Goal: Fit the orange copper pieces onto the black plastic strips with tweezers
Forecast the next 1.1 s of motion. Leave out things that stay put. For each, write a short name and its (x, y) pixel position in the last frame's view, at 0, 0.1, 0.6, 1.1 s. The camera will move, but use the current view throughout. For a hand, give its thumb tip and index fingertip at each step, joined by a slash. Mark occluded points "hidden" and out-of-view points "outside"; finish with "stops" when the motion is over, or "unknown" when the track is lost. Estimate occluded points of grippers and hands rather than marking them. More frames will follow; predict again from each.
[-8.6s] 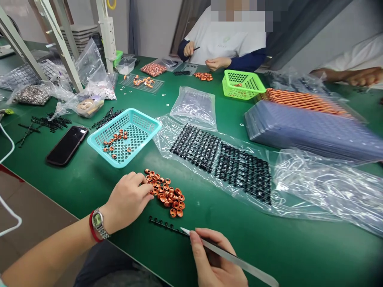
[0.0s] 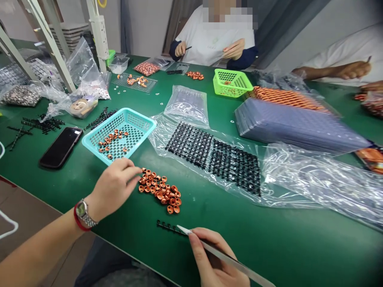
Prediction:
metal tweezers with white tips: (226, 257) (224, 253) (220, 249) (219, 246)
left hand: (134, 172)/(140, 170) (141, 186)/(143, 188) (140, 185)/(147, 188) (164, 229)/(175, 231)

